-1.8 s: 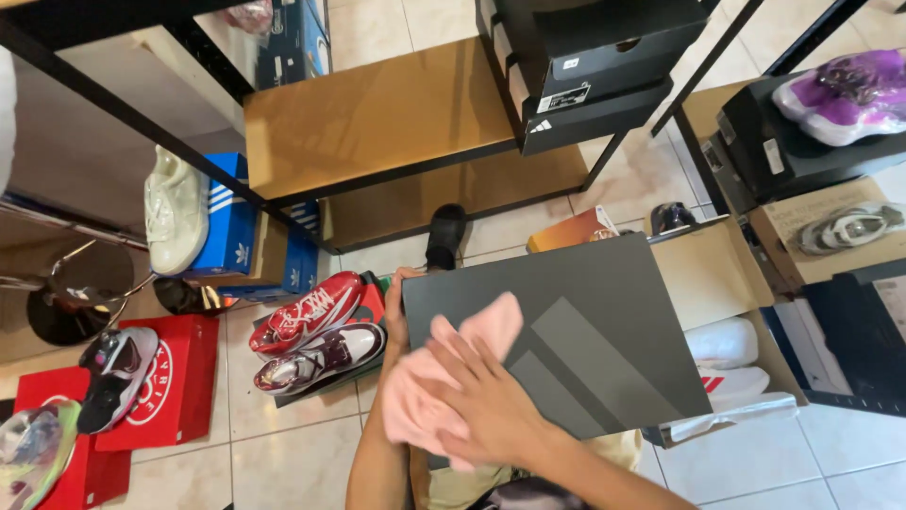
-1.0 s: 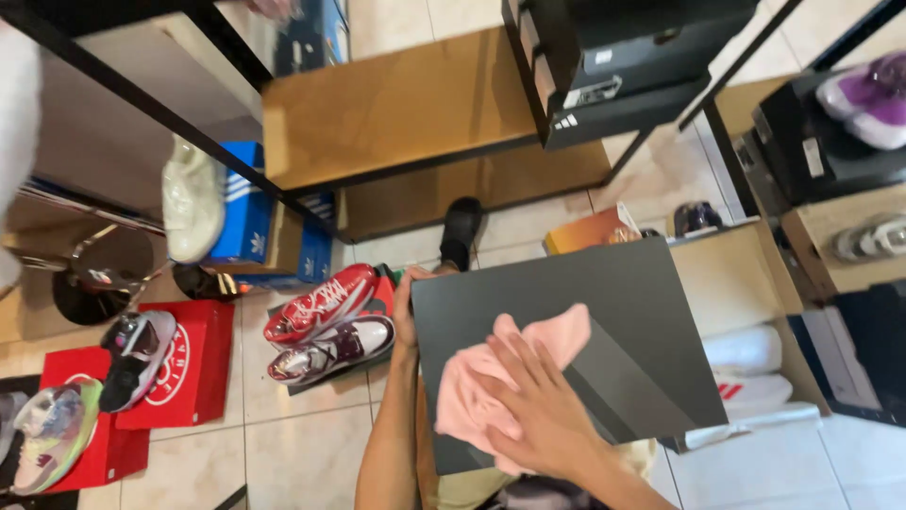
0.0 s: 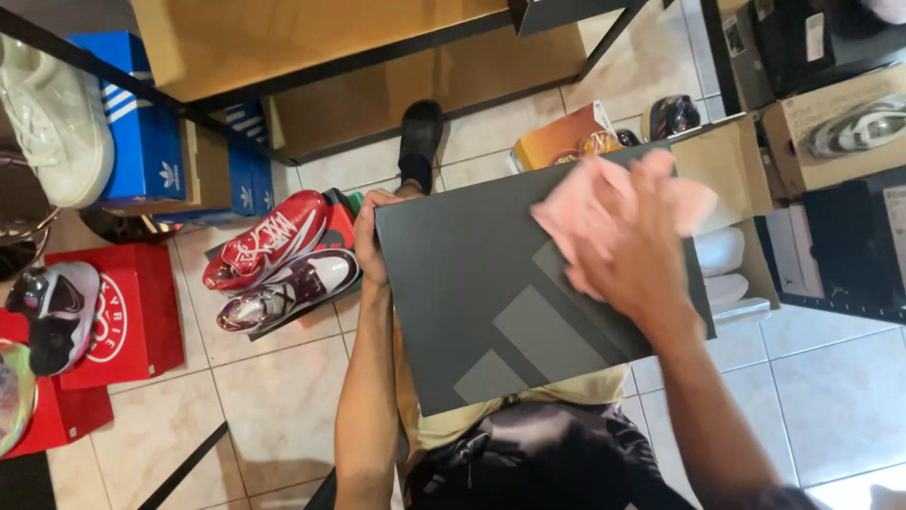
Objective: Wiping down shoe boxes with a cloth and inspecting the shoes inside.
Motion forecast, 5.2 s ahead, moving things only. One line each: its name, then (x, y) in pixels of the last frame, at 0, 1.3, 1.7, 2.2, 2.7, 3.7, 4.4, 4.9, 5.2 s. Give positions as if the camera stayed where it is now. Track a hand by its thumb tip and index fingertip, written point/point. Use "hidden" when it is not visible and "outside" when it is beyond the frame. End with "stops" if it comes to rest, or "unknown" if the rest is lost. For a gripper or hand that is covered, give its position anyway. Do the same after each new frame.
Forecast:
black Adidas shoe box: (541, 276) (546, 236) (573, 263) (524, 254) (534, 248) (525, 269) (542, 271) (535, 272) (540, 252)
pink cloth: (609, 213) (698, 272) (723, 156) (824, 234) (431, 343) (574, 168) (524, 191) (593, 222) (417, 317)
left hand: (367, 206)/(399, 209) (388, 323)/(268, 203) (355, 358)/(371, 292) (417, 393)/(408, 369) (325, 237)/(353, 200) (342, 212)/(369, 211) (345, 204)/(391, 206) (343, 209)/(383, 214) (347, 208)/(374, 208)
right hand: (570, 239)/(578, 195) (680, 287)/(679, 269) (692, 268)/(690, 251) (763, 251)/(766, 249) (419, 388)/(394, 312) (528, 196)/(562, 132) (504, 220)/(501, 153) (557, 244)/(555, 204) (416, 358)/(378, 308)

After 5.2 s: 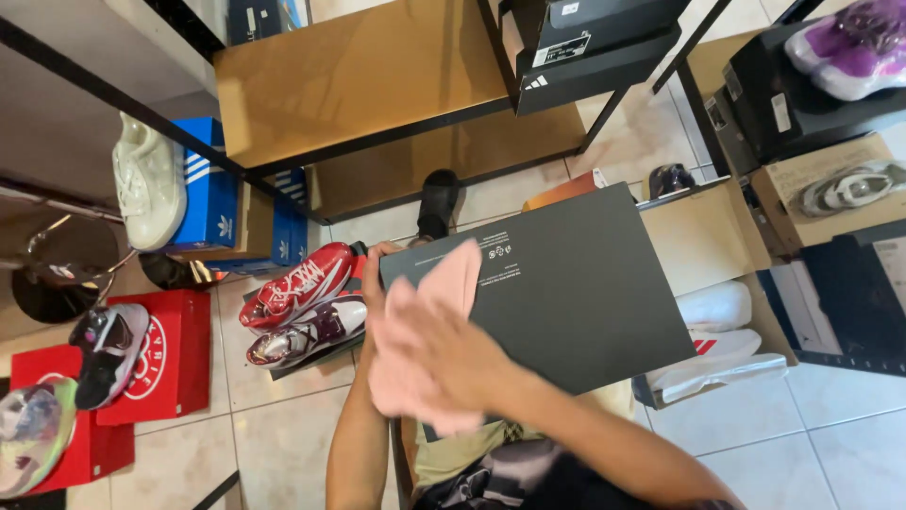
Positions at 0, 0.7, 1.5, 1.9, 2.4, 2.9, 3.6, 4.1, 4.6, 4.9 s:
black Adidas shoe box: (538, 300) (547, 320) (533, 332) (550, 329) (532, 331) (510, 320) (484, 328) (535, 315) (521, 313) (566, 322)
pink cloth: (425, 340) (465, 377) (548, 333) (444, 402) (725, 346) (669, 365) (621, 346) (656, 437) (673, 465) outside
left hand: (373, 256)/(395, 257) (382, 262)/(408, 268) (371, 272)/(406, 276) (382, 271)/(415, 274) (371, 283)/(384, 264) (386, 315)/(348, 283) outside/(485, 451) (544, 485)/(545, 460) (422, 349)/(420, 320) (483, 404)/(461, 351)
right hand: (422, 377)/(392, 329) (450, 424)/(434, 364) (523, 382)/(498, 323) (460, 414)/(419, 394) (734, 330)/(722, 320) (646, 330)/(629, 309) (634, 299)/(606, 303) (650, 380)/(631, 422) (658, 445)/(643, 418) (687, 474)/(642, 420)

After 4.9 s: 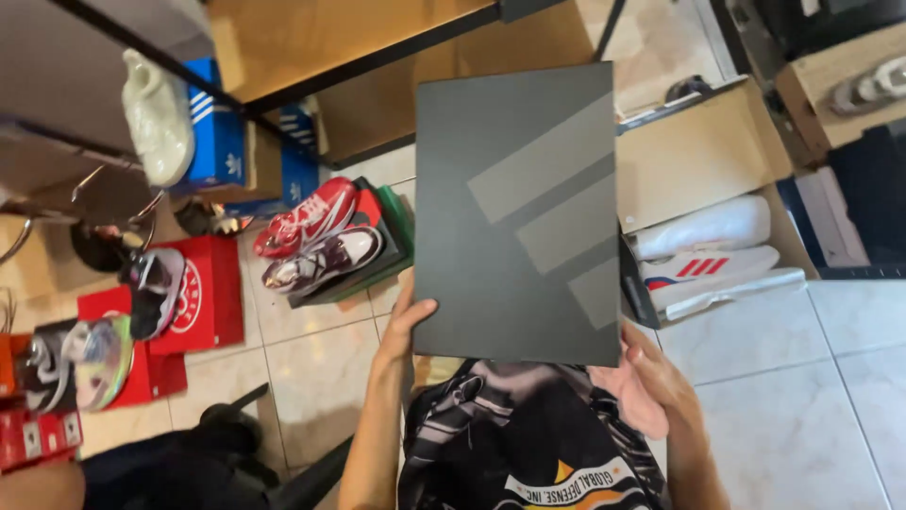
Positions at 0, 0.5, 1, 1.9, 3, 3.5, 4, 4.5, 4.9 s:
black Adidas shoe box: (518, 217) (516, 259) (496, 212) (427, 55) outside outside outside outside outside
pink cloth: (633, 394) (628, 433) (633, 386) (545, 150) (488, 47) (492, 54) (489, 58) (474, 75) (518, 119)
left hand: (439, 299)/(423, 259) (441, 388)/(413, 311) (389, 385)/(368, 279) (366, 124)/(343, 93) (381, 23)/(334, 18) (381, 19)/(327, 10) (381, 31)/(329, 26) (373, 18)/(325, 28) (366, 50)/(321, 41)
right hand: (639, 348)/(604, 310) (632, 394)/(599, 357) (639, 336)/(610, 305) (520, 93)/(528, 133) outside/(461, 15) outside/(464, 26) outside/(470, 27) (434, 19)/(456, 39) (481, 107)/(484, 107)

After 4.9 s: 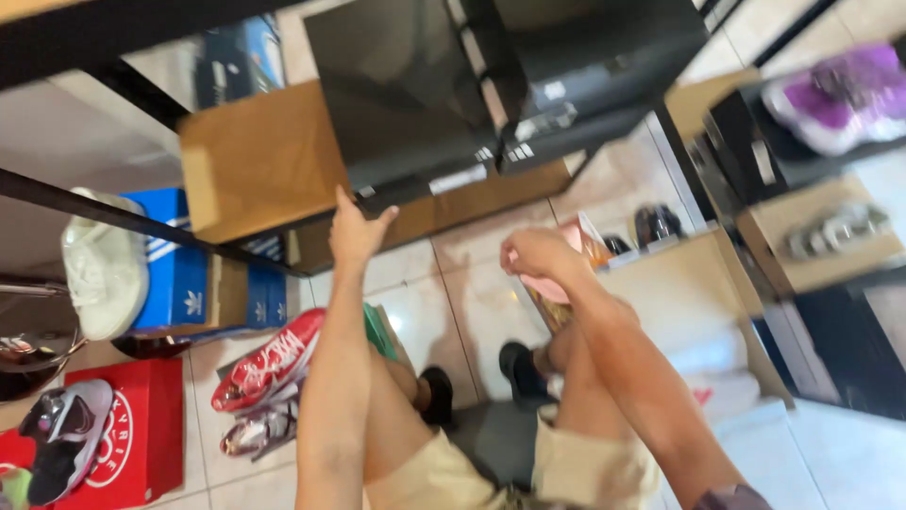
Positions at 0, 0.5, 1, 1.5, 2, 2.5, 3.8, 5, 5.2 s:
black Adidas shoe box: (401, 99) (425, 189) stops
pink cloth: (545, 283) (786, 459) outside (689, 509) outside outside outside outside outside
open shoe box with white sneakers: (687, 340) (687, 340) (687, 340) (687, 340) (719, 362) (702, 348) (513, 457) (499, 432) (513, 431)
left hand: (396, 211)/(347, 195) (429, 284)/(411, 267) (507, 311)/(504, 299) (573, 342)/(577, 327) (649, 326)/(605, 321) (611, 314)/(599, 294) outside (342, 438)/(347, 452) (327, 411)/(350, 396)
right hand: (508, 269)/(510, 266) (782, 387)/(777, 408) (700, 490)/(705, 482) (702, 465)/(691, 473) (709, 462)/(694, 470) (706, 470)/(687, 475) outside outside (805, 479)/outside

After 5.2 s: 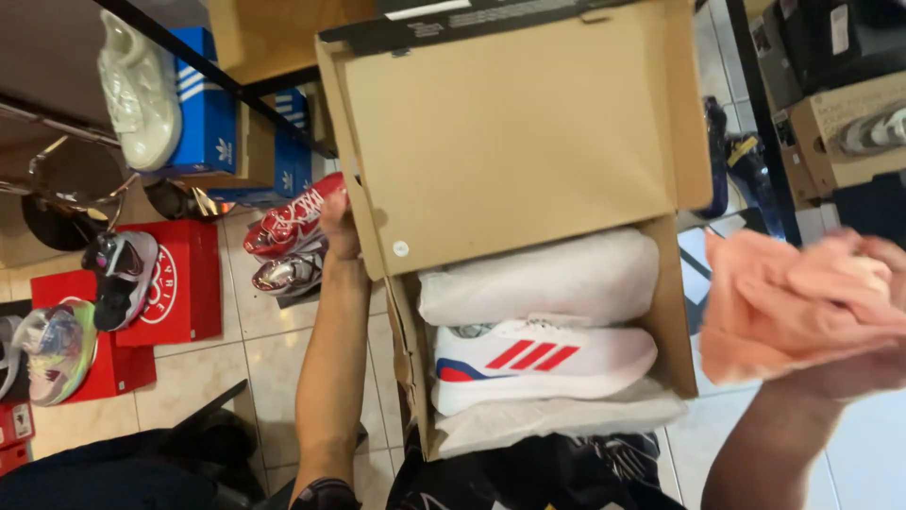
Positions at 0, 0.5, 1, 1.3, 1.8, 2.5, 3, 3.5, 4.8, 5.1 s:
pink cloth: (796, 305) (612, 209) (653, 196) (653, 136) (589, 142) (577, 145) (619, 154) (656, 119) (638, 106) (479, 202)
open shoe box with white sneakers: (524, 241) (538, 250) (545, 266) (558, 248) (517, 271) (531, 271) (544, 269) (534, 277) (548, 277) (540, 262)
left hand: (338, 200)/(361, 195) (359, 176)/(372, 181) (367, 186)/(379, 184) (373, 167)/(418, 140) (399, 172)/(439, 151) (404, 188)/(434, 172) (386, 201)/(412, 183) (400, 205)/(426, 189) (384, 217)/(404, 200) (380, 216)/(400, 198)
right hand: (835, 238)/(841, 269) (569, 215)/(598, 134) (618, 199)/(670, 107) (615, 150)/(629, 74) (551, 158)/(553, 82) (518, 183)/(517, 102) (554, 176)/(562, 89) (618, 122)/(632, 57) (601, 115)/(608, 49) (441, 265)/(410, 191)

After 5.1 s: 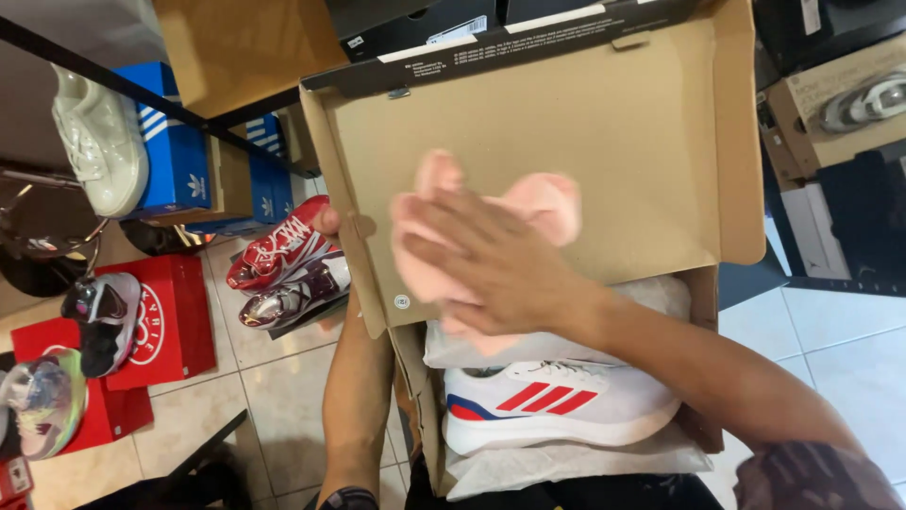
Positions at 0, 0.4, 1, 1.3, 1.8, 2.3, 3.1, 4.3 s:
pink cloth: (474, 241) (584, 170) (556, 167) (520, 232) (613, 185) (607, 154) (662, 155) (543, 189)
open shoe box with white sneakers: (538, 276) (563, 295) (551, 295) (546, 276) (533, 294) (520, 301) (510, 295) (570, 302)
left hand: (374, 244)/(393, 224) (378, 245)/(395, 227) (375, 243)/(391, 224) (381, 241)/(396, 224) (392, 244)/(406, 227) (401, 237)/(415, 223) (407, 232)/(421, 218) (371, 213)/(414, 196)
right hand: (440, 305)/(404, 237) (542, 178)/(544, 106) (524, 180)/(520, 104) (477, 288)/(462, 217) (600, 177)/(624, 116) (610, 120)/(632, 93) (665, 143)/(666, 95) (502, 215)/(487, 154)

